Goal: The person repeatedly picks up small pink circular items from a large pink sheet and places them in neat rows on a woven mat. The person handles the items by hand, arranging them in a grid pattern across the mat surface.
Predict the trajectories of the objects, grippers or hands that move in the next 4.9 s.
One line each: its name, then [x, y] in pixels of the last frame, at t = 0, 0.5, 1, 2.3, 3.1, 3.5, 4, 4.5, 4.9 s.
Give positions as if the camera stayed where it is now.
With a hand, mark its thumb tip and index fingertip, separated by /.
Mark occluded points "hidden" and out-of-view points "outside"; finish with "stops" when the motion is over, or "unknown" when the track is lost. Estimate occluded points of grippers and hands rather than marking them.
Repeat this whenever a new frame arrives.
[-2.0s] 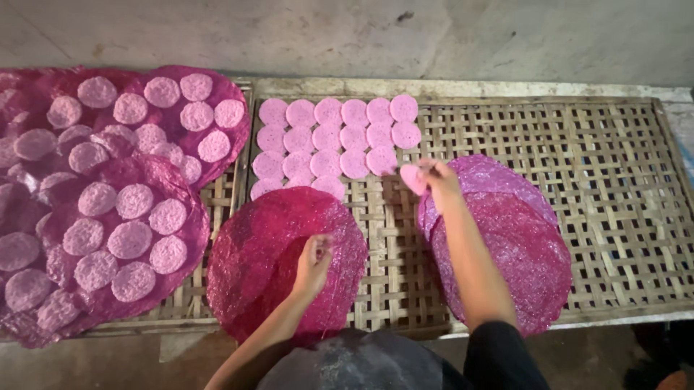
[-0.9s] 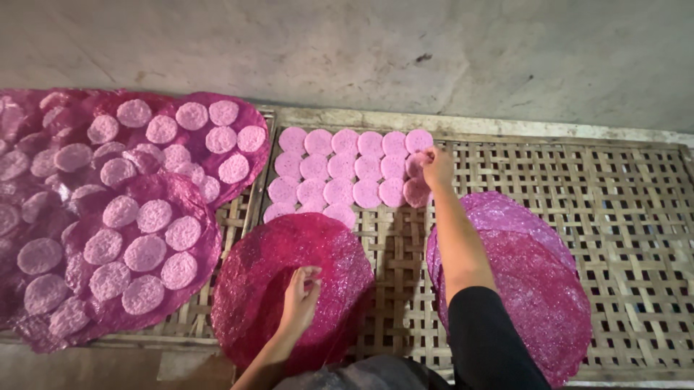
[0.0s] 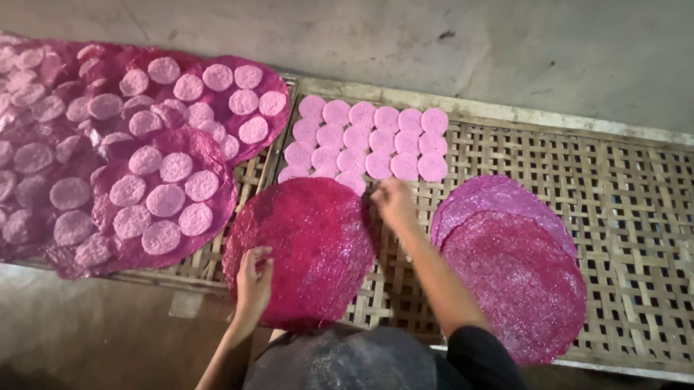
dark red round sheet: [300, 251] [406, 233] [491, 286] [473, 239] outside outside [551, 278] outside outside
light purple round sheet: [497, 199] [497, 199] [497, 199] [497, 199] [497, 199] [497, 199] [525, 207] outside outside
left hand: [270, 260]/[268, 251] [263, 258]/[261, 247] [267, 244]/[266, 235] [302, 270]/[302, 262] [491, 254]/[482, 237] [489, 243]/[475, 234] [492, 265]/[479, 245] [645, 259]/[646, 226] outside
right hand: [377, 194]/[389, 182] [492, 247]/[492, 244] [542, 330]/[567, 345] [516, 276]/[539, 271] outside outside [579, 279]/[613, 268] outside outside

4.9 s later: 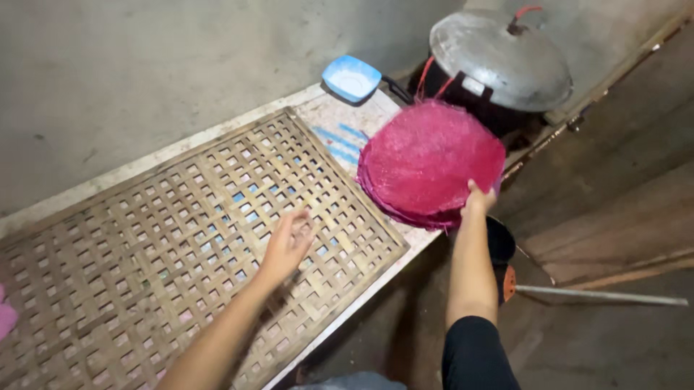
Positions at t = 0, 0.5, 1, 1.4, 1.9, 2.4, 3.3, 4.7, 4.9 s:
dark red round sheet: [434, 160] [426, 176] stops
light purple round sheet: [352, 161] [475, 163] hidden hidden hidden hidden hidden hidden hidden
left hand: [309, 237]/[303, 212] [174, 340]/[163, 324] outside outside outside outside unknown
right hand: [469, 173]/[492, 172] [459, 202]/[473, 203] [313, 283]/[321, 270] outside outside outside outside outside outside

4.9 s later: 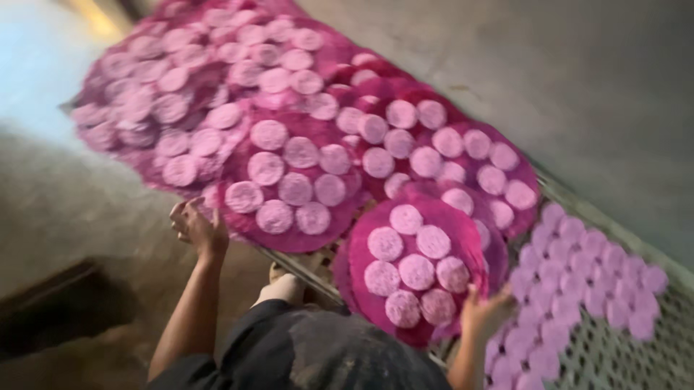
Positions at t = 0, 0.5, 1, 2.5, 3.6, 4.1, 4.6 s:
magenta sheet with seven discs: [415, 271] [388, 257] stops
magenta round plastic sheet: [146, 81] [146, 81] [163, 86] [214, 135] [329, 219] [436, 310] [446, 289]
small pink disc: hidden hidden [323, 269] [323, 269] [323, 269] [323, 269] [510, 343]
left hand: [217, 204]/[199, 192] [109, 88]/[84, 81] [85, 52]/[73, 52] [132, 92]/[133, 87] [285, 162]/[289, 155] [449, 251]/[447, 249] [493, 293]/[501, 280]
right hand: [472, 281]/[506, 283] [255, 117]/[255, 106] [203, 48]/[211, 48] [253, 117]/[266, 116] [371, 277]/[392, 271] outside [493, 359]/[503, 345]

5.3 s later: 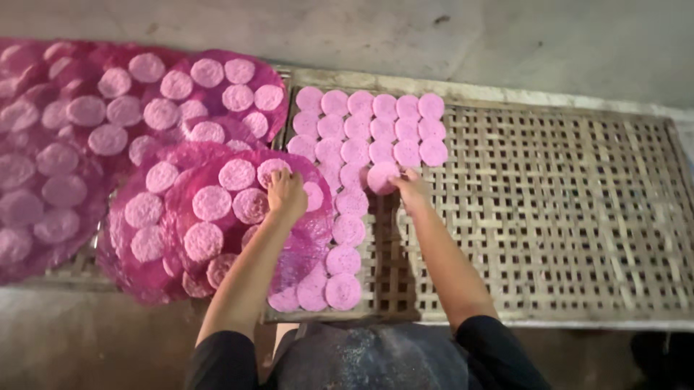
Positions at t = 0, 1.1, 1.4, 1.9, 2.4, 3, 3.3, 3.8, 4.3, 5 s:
magenta round plastic sheet: [252, 219] [252, 219] [252, 219] [252, 219] [252, 219] [252, 219] [252, 219] [252, 219] [256, 204] [304, 211]
small pink disc: [310, 196] [379, 200] stops
small pink disc: [273, 173] [280, 172] [361, 221] [378, 229] stops
small pink disc: [254, 237] [254, 237] [254, 237] [267, 243] [358, 267] [372, 261] stops
small pink disc: [250, 206] [250, 206] [250, 206] [250, 206] [250, 206] [259, 203] [370, 281] [374, 295] stops
small pink disc: [236, 174] [236, 174] [236, 174] [236, 174] [236, 174] [236, 174] [236, 174] [236, 174] [236, 174] [262, 184]
small pink disc: [223, 271] [223, 271] [223, 271] [223, 271] [223, 271] [223, 271] [223, 271] [230, 276] [229, 271] [310, 272]
left hand: [304, 186]/[300, 173] [280, 170]/[270, 162] [344, 230]/[334, 212] [267, 238]/[268, 223] [310, 247]/[302, 229] [260, 212]/[257, 207] [338, 274]/[333, 257] [237, 280]/[226, 266] [281, 263]/[272, 250] [264, 183]/[248, 174]
right hand: [384, 171]/[389, 158] [380, 195]/[384, 176] [370, 217]/[368, 207] [380, 225]/[386, 210] [368, 267]/[362, 260] [380, 256]/[384, 246] [380, 277]/[372, 268] [378, 288]/[382, 275] [335, 271]/[331, 262] [355, 230]/[353, 224]

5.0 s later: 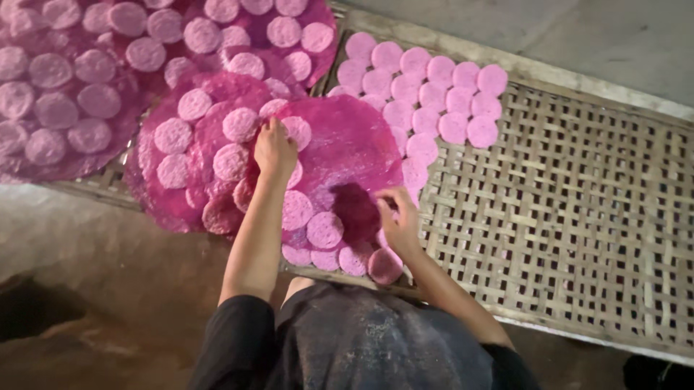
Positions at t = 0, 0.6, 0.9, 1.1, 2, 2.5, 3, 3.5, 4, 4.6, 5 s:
magenta round plastic sheet: [334, 168] [334, 168] [334, 168] [337, 171] [330, 168] [329, 168] [329, 168] [329, 168] [329, 168] [329, 168] [506, 195]
small pink disc: [293, 133] [444, 157] stops
small pink disc: [291, 173] [290, 169] [282, 171] [301, 177] [480, 162] [476, 155] stops
small pink disc: [294, 209] [294, 209] [294, 209] [294, 209] [294, 209] [333, 220] [385, 215] [439, 182] stops
small pink disc: [324, 230] [324, 230] [324, 230] [324, 230] [324, 230] [324, 230] [328, 233] [332, 236] [430, 214] [464, 184] [466, 185]
left hand: [295, 133]/[280, 120] [304, 176]/[294, 152] [283, 172]/[267, 156] [313, 178]/[310, 175] [265, 165]/[246, 141] [322, 218]/[321, 198] [357, 228]/[352, 201] [330, 232]/[328, 220] [393, 241]/[390, 214] [372, 223]/[376, 208] [385, 195]/[383, 174]
right hand: [380, 200]/[378, 193] [451, 151]/[451, 140] [452, 148]/[463, 135] [411, 158]/[411, 154] [483, 153]/[482, 141] [469, 153]/[485, 138] [396, 207]/[395, 201] [445, 175]/[452, 167] [431, 212]/[430, 203] [459, 180]/[481, 169] [551, 226]/[563, 220]

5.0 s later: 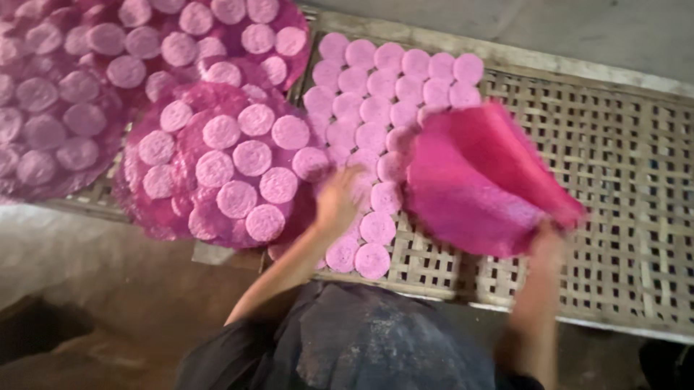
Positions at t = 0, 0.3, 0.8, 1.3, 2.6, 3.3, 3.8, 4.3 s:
magenta round plastic sheet: [488, 182] [588, 212] stops
small pink disc: [310, 164] [312, 163] [406, 212] [415, 204] stops
small pink disc: [279, 184] [279, 184] [276, 186] [298, 202] [407, 237] [407, 237] [407, 237] hidden
small pink disc: [266, 222] [266, 222] [266, 222] hidden [396, 275] [402, 270] stops
small pink disc: [290, 132] [290, 132] [290, 132] [290, 132] [291, 132] [408, 226] [444, 204] [445, 208]
small pink disc: [256, 119] [256, 119] [256, 119] [256, 119] [256, 119] [256, 119] [258, 118] [413, 236]
left hand: [366, 191]/[363, 170] [310, 163]/[299, 151] [302, 186]/[292, 162] [311, 198]/[303, 197] [297, 148]/[282, 117] [359, 198]/[356, 172] [258, 118]/[251, 102] [299, 169]/[293, 155]
right hand: [538, 210]/[552, 204] [592, 252]/[620, 257] [411, 207]/[414, 195] [388, 214]/[382, 217] [401, 284]/[404, 265] [418, 224]/[422, 206] [448, 203]/[465, 184] [421, 235]/[424, 220]

